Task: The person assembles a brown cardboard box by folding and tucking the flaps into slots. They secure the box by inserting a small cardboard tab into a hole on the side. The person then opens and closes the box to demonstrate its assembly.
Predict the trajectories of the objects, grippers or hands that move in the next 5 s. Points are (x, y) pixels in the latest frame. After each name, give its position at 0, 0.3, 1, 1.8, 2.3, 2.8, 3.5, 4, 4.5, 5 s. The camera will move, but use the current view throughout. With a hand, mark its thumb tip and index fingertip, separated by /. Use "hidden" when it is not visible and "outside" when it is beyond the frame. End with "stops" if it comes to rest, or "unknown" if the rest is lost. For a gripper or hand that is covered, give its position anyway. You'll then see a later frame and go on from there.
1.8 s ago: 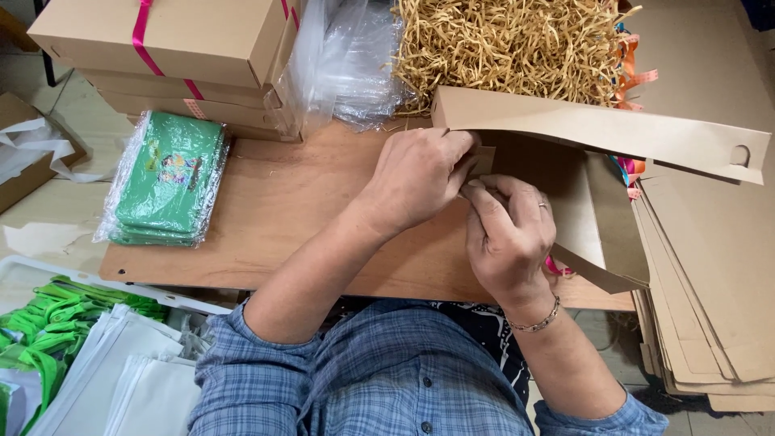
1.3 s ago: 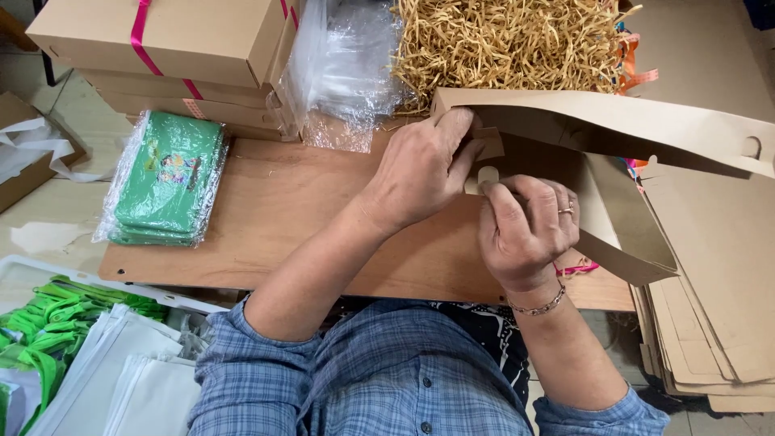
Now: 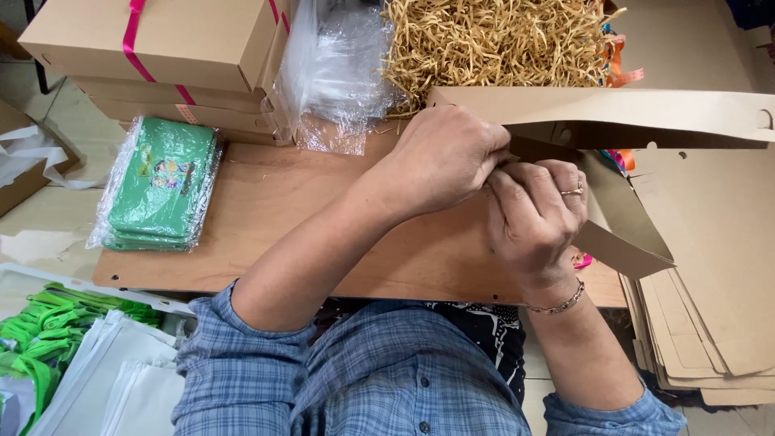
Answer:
left hand: (499, 149)/(491, 160) (486, 156)/(483, 161) (484, 160)/(485, 164) (476, 167)/(480, 170) (469, 168)/(473, 167) (464, 158)/(471, 159) (466, 167)/(464, 168) (468, 169)/(465, 171) (469, 172)/(460, 172) (456, 182)/(457, 170)

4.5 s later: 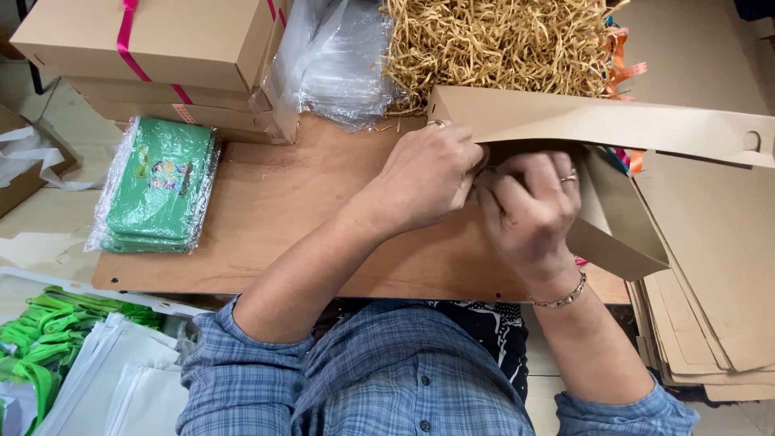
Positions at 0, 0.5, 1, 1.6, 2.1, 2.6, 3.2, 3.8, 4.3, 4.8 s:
brown cardboard box with hinged lid: (585, 171) (581, 169) (573, 171) (535, 186) (502, 188) (488, 188) (513, 186) (515, 185) (495, 192) (484, 201)
left hand: (471, 170)/(463, 171) (458, 180)/(459, 169) (452, 193)/(449, 190) (421, 224)/(414, 225) (403, 225)/(388, 208) (390, 225)/(379, 211) (393, 243)/(384, 220) (395, 242)/(396, 238) (382, 249)/(380, 227) (392, 227)/(372, 210)
right hand: (488, 167)/(491, 184) (479, 174)/(487, 182) (469, 175)/(469, 194) (457, 253)/(456, 240) (458, 255)/(488, 222) (459, 253)/(492, 207) (489, 217)/(512, 182) (493, 195)/(504, 178) (497, 253)/(524, 230) (566, 251)/(581, 221)

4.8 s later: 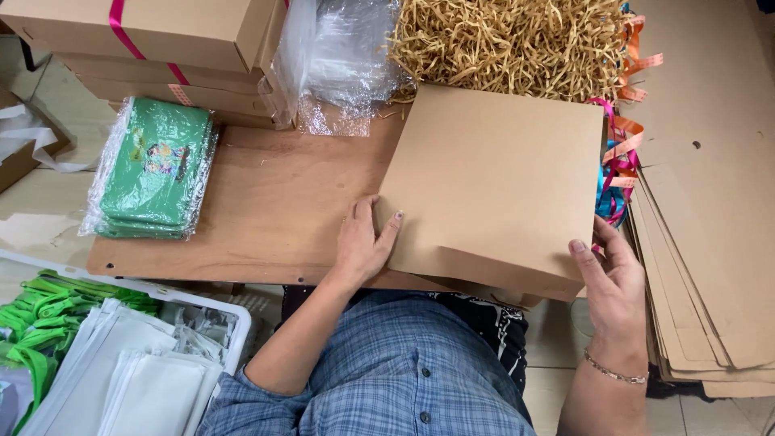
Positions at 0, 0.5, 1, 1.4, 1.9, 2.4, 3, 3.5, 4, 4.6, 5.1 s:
brown cardboard box with hinged lid: (493, 191) (478, 195) (468, 179) (449, 158) (447, 173) (444, 170) (463, 145) (456, 156) (446, 165) (448, 164) (457, 154)
left hand: (397, 216)/(376, 198) (402, 213)/(369, 193) (389, 205)/(365, 183) (365, 188)/(333, 171) (423, 279)/(411, 199) (415, 270)/(417, 201) (432, 238)/(422, 164) (434, 266)/(435, 191) (425, 272)/(433, 209) (389, 269)/(381, 195) (401, 253)/(384, 186)
right hand: (576, 244)/(591, 214) (533, 261)/(541, 242) (530, 255)/(546, 226) (556, 213)/(552, 191) (572, 243)/(540, 219) (496, 267)/(536, 225) (428, 254)/(432, 239) (437, 271)/(436, 273) (492, 268)/(496, 266) (528, 251)/(536, 247) (561, 232)/(572, 227)

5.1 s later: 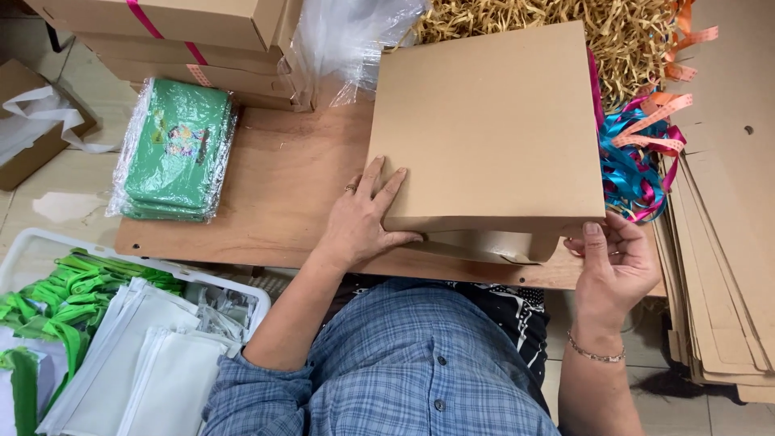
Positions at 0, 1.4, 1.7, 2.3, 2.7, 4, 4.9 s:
brown cardboard box with hinged lid: (482, 137) (458, 155) (460, 160) (443, 150) (444, 169) (487, 48) (505, 102)
left hand: (419, 239)/(403, 170) (393, 167)/(343, 132) (386, 157)/(363, 158) (345, 158)/(334, 112) (338, 163)/(334, 112) (428, 175)/(407, 139) (394, 20)/outside
right hand: (592, 223)/(604, 218) (579, 219)/(547, 221) (565, 222)/(550, 214) (624, 89)/(571, 85) outside (626, 131)/(669, 96) (644, 127)/(773, 48)

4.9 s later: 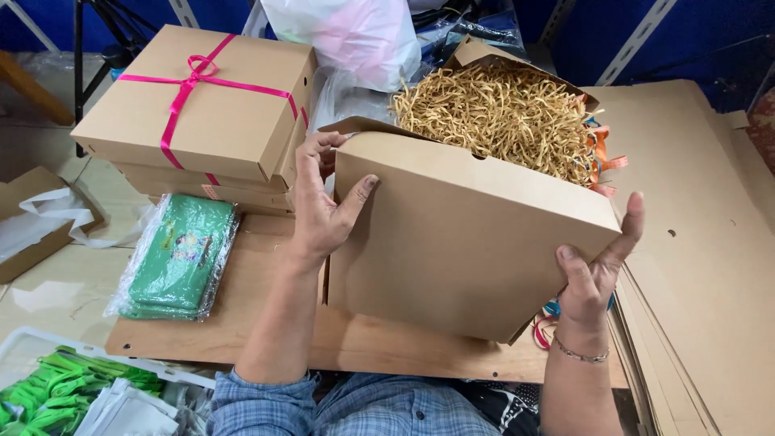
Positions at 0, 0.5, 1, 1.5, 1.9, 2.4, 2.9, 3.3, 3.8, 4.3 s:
brown cardboard box with hinged lid: (458, 233) (458, 237) (452, 234) (429, 264) (418, 293) (413, 295) (411, 304) stops
left hand: (372, 178)/(336, 137) (373, 188)/(348, 163) (375, 193)/(340, 149) (368, 175)/(349, 168) (368, 201)/(355, 198) (363, 205)/(351, 211) (367, 211)/(352, 212) (371, 217)/(357, 219) (370, 219)/(357, 219) (373, 222)/(338, 212)
right hand: (566, 249)/(639, 200) (573, 245)/(602, 215) (537, 243)/(588, 213) (521, 194)/(533, 185) (487, 220)/(502, 209) (503, 212)/(507, 202) (488, 225)/(490, 231) (487, 229)/(493, 241) (486, 232)/(489, 235) (481, 238)/(493, 226)

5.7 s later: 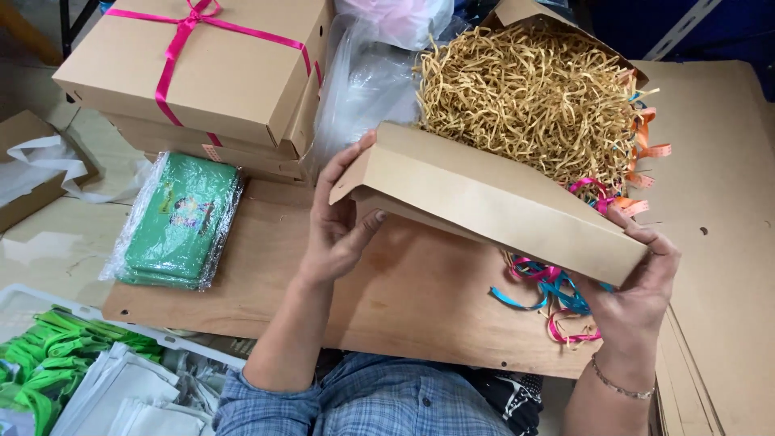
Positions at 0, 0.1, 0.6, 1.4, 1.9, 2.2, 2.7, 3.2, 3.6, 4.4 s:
brown cardboard box with hinged lid: (484, 203) (494, 205) (504, 242) (487, 265) (433, 250) (421, 208) (417, 199) (426, 208) stops
left hand: (380, 212)/(356, 149) (391, 221)/(358, 157) (425, 274)/(412, 226) (409, 223)/(418, 216) (364, 262)/(345, 228) (357, 209)/(338, 215) (423, 276)/(402, 259) (437, 286)/(424, 259) (448, 300)/(428, 261) (455, 292)/(444, 263)
right hand: (566, 269)/(634, 234) (565, 271)/(654, 218) (476, 289)/(502, 241) (472, 352)/(461, 321) (411, 411)/(410, 354) (430, 308)/(450, 273) (452, 290)/(488, 259) (459, 367)/(486, 304) (472, 337)/(485, 317) (472, 328)/(489, 319)

